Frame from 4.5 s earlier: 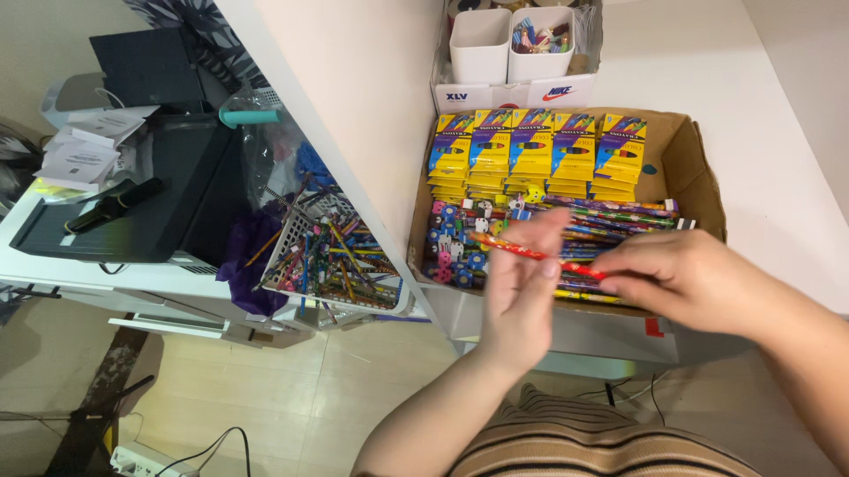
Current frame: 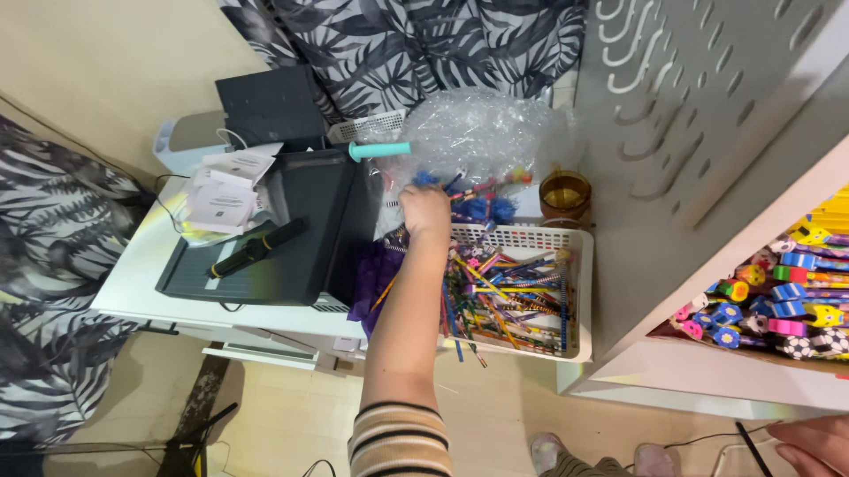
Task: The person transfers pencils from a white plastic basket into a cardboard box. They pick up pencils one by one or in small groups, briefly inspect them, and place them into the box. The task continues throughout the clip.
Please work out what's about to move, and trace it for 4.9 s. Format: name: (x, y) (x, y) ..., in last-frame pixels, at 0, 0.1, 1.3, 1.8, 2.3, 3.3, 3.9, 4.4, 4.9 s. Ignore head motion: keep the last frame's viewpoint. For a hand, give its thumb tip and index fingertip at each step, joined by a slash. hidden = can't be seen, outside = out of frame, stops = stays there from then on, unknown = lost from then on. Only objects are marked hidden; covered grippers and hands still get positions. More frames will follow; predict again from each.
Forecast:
striped pencil with round red eraser: hidden hidden (678, 440) (761, 464) (667, 455) (821, 403) (790, 405) (817, 394) outside
blue pencil with soccer ball eraser: hidden hidden (697, 464) outside (712, 465) outside (818, 406) (848, 398) outside
pink pencil with yellow eraser: (484, 186) (485, 175) (621, 365) (685, 388) (599, 388) (765, 306) (734, 313) (782, 296) outside
green pencil with red-green eraser: hidden hidden (542, 405) outside outside (682, 423) (666, 444) (689, 424) (824, 402)
left hand: (437, 190)/(428, 196) (430, 192)/(426, 198) outside outside (728, 437)/(740, 448) outside outside/(847, 458) outside outside
right hand: (779, 449)/(763, 423) (774, 447)/(758, 422) outside outside outside/(842, 217) outside outside outside outside

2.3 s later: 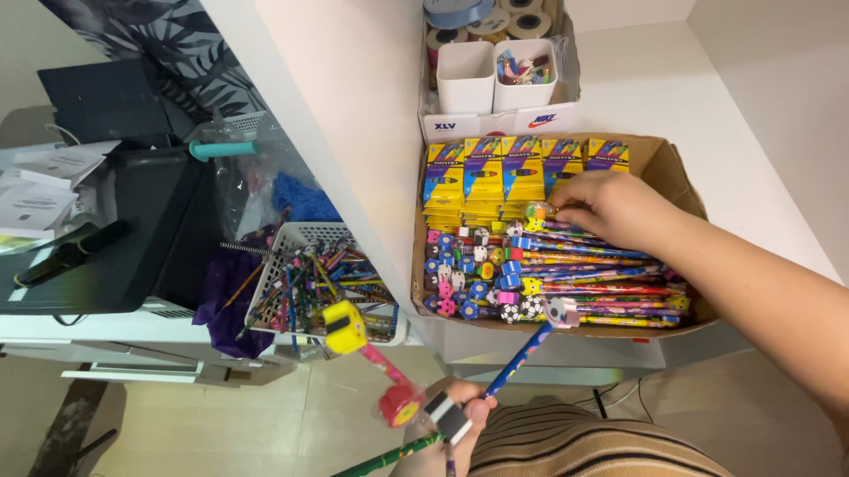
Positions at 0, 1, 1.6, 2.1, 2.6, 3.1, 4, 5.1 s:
blue pencil with white eraser: (521, 355) (610, 345) (594, 241) (592, 241) (637, 244) (637, 244) hidden hidden
striped pencil with round red eraser: (422, 413) (486, 353) (465, 357) (493, 347) (567, 355) (569, 319) (576, 266) (588, 263)
blue pencil with soccer ball eraser: (454, 417) (515, 361) (483, 355) (513, 348) (591, 363) (578, 331) (472, 316) (652, 259)
pink pencil with yellow eraser: (382, 363) (469, 279) (447, 286) (488, 270) (575, 290) (556, 289) (455, 298) (517, 300)
green pencil with red-green eraser: (385, 458) (399, 383) (382, 403) (414, 384) (513, 355) (486, 326) (378, 368) (422, 338)
purple pencil with blue eraser: (450, 461) (497, 433) (477, 440) (497, 436) (566, 440) (551, 403) (453, 412) (465, 380)
left hand: (476, 394)/(490, 402) (546, 374)/(550, 384) (511, 380)/(517, 396) (525, 381)/(530, 389) (569, 390)/(565, 402) (568, 380)/(568, 386) (485, 363)/(497, 371) (517, 357)/(536, 334)
right hand: (561, 217)/(557, 207) (627, 329)/(598, 329) (593, 239)/(596, 233) (598, 240)/(588, 230) (588, 346)/(584, 346) (584, 311)/(578, 321) (583, 272)/(569, 258) (640, 279)/(634, 255)

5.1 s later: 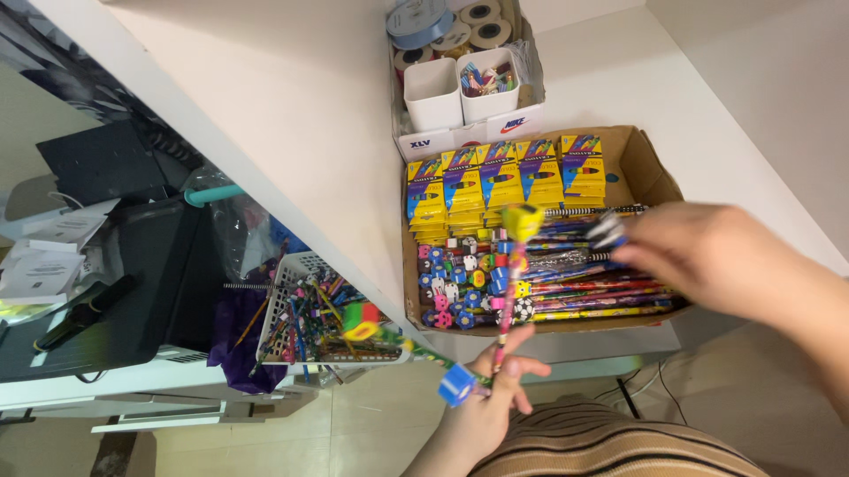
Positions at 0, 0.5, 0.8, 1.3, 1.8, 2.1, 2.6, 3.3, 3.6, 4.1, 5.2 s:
blue pencil with soccer ball eraser: (630, 245) (574, 270) (572, 277) (582, 285) hidden hidden hidden hidden hidden hidden hidden
pink pencil with yellow eraser: (508, 302) (473, 316) (513, 312) (644, 292) (574, 296) (576, 297) (582, 296) (594, 293) (594, 293) (594, 293) hidden
green pencil with red-green eraser: (418, 351) (386, 389) (420, 370) (474, 346) (417, 364) (453, 354) (603, 288) (581, 248) (591, 250) (591, 250) hidden
purple pencil with blue eraser: (467, 387) (446, 415) (483, 404) (517, 382) (461, 397) (497, 390) (589, 399) (469, 332) (549, 316) (574, 203) hidden
left hand: (513, 358)/(532, 333) (480, 369)/(510, 376) (510, 373)/(527, 350) (544, 374)/(560, 349) (490, 366)/(510, 351) (515, 380)/(533, 366) (583, 408)/(596, 391) (494, 347)/(519, 315) (575, 354)/(576, 282) (565, 283)/(530, 242) (365, 377)/(361, 360)
right hand: (622, 266)/(614, 243) (573, 281)/(560, 269) (578, 295)/(564, 271) (640, 301)/(622, 306) (604, 300)/(607, 295) (601, 312)/(603, 300) (599, 336)/(577, 332) (611, 269)/(602, 239) (600, 367)/(563, 327) (637, 216)/(613, 197) unknown

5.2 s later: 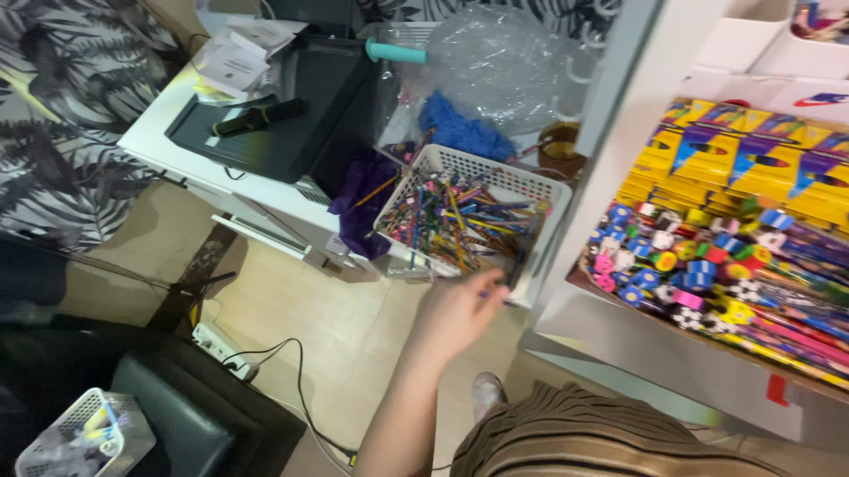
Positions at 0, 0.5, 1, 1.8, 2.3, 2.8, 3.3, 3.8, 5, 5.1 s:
dark blue pencil with blue eraser: hidden hidden hidden hidden (450, 166) (450, 153) (578, 378) outside outside outside
green pencil with pink eraser: hidden hidden hidden hidden hidden hidden (486, 356) (607, 340) (836, 382) outside
blue pencil with purple eraser: hidden hidden hidden hidden hidden hidden (488, 332) (622, 327) (776, 347) (748, 355)
pink pencil with purple eraser: hidden hidden hidden hidden hidden hidden (489, 343) (616, 311) (745, 350) (725, 343)
purple pencil with white eraser: hidden hidden hidden hidden hidden hidden (460, 322) (585, 328) (747, 367) (730, 365)
left hand: (503, 293)/(499, 275) (443, 197)/(427, 205) (442, 188)/(422, 197) (435, 202)/(413, 158) (443, 198)/(444, 198) (461, 173)/(454, 162) (484, 379)/(508, 359) (619, 349)/(633, 360) (795, 365)/(818, 308) (762, 346)/(788, 322)

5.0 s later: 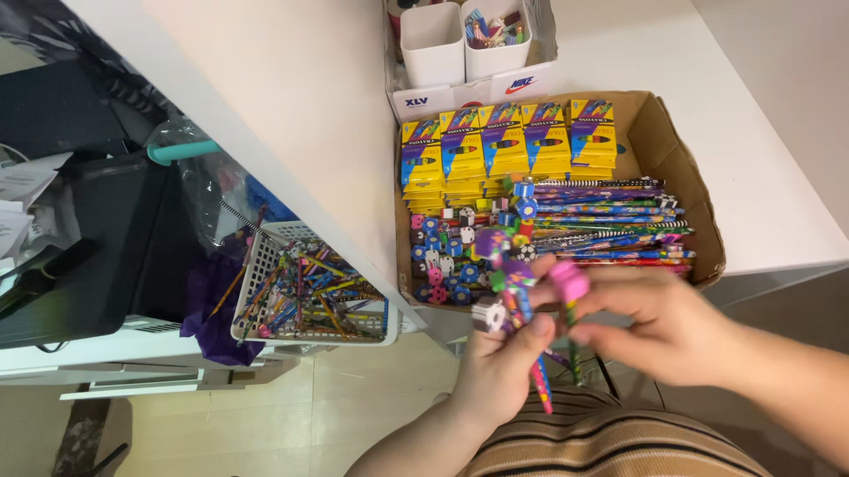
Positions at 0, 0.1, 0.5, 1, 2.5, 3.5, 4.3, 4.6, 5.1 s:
green pencil with pink eraser: (572, 325) (623, 271) (606, 207) (580, 237) (588, 235) stops
blue pencil with purple eraser: (528, 315) (516, 331) (482, 334) (502, 333) (585, 209) (604, 208) stops
pink pencil with purple eraser: (517, 325) (505, 324) (466, 328) (488, 327) (499, 321) (592, 276) (577, 294) (587, 289) (610, 283)
purple pencil with white eraser: (524, 338) (514, 341) (484, 358) (488, 351) (501, 347) (504, 353) (526, 359) (576, 355) (546, 381)
left hand: (546, 323)/(550, 265) (526, 315)/(537, 285) (483, 320)/(499, 300) (493, 320)/(501, 304) (506, 323)/(508, 292) (488, 317)/(487, 263) (540, 335)/(551, 300) (576, 339)/(572, 293) (551, 391)/(561, 299)
right hand: (576, 335)/(558, 326) (626, 288)/(611, 274) (622, 228)/(630, 213) (588, 239)/(593, 235) (612, 218)/(591, 204) (639, 287)/(622, 269) (641, 287)/(625, 284) (636, 285)/(659, 297) (589, 390)/(566, 363)

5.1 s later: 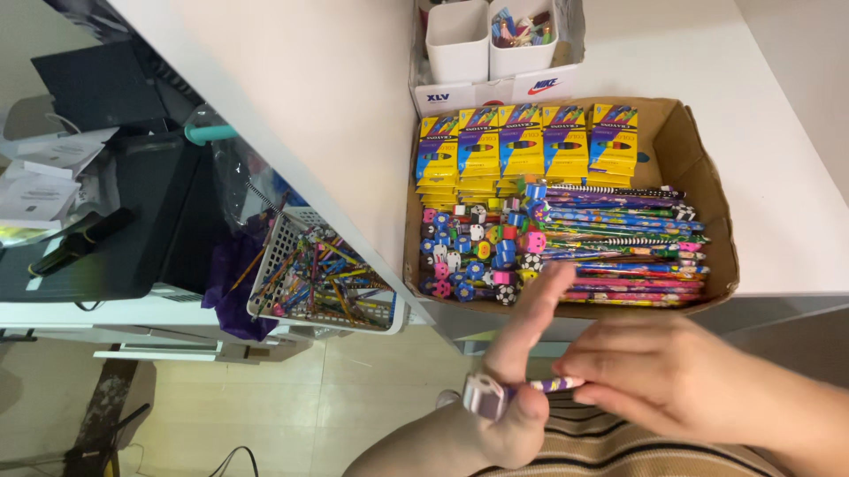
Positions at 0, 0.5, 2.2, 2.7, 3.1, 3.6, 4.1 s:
purple pencil with white eraser: (533, 388) (608, 262) hidden hidden hidden hidden hidden
bunch of colorful eraser-topped pencils: hidden hidden (306, 253) (270, 237) (255, 232) (254, 245) (234, 267)
dark pencil with yellow eraser: hidden hidden hidden hidden hidden (310, 245) (314, 289)
left hand: (532, 398)/(552, 308) (557, 295)/(547, 252) (319, 270)/(301, 258) (288, 260)/(267, 235) (274, 254)/(252, 232) (269, 253)/(258, 232) (248, 274)/(229, 249)
right hand: (579, 402)/(560, 373) (656, 270)/(637, 253) unknown

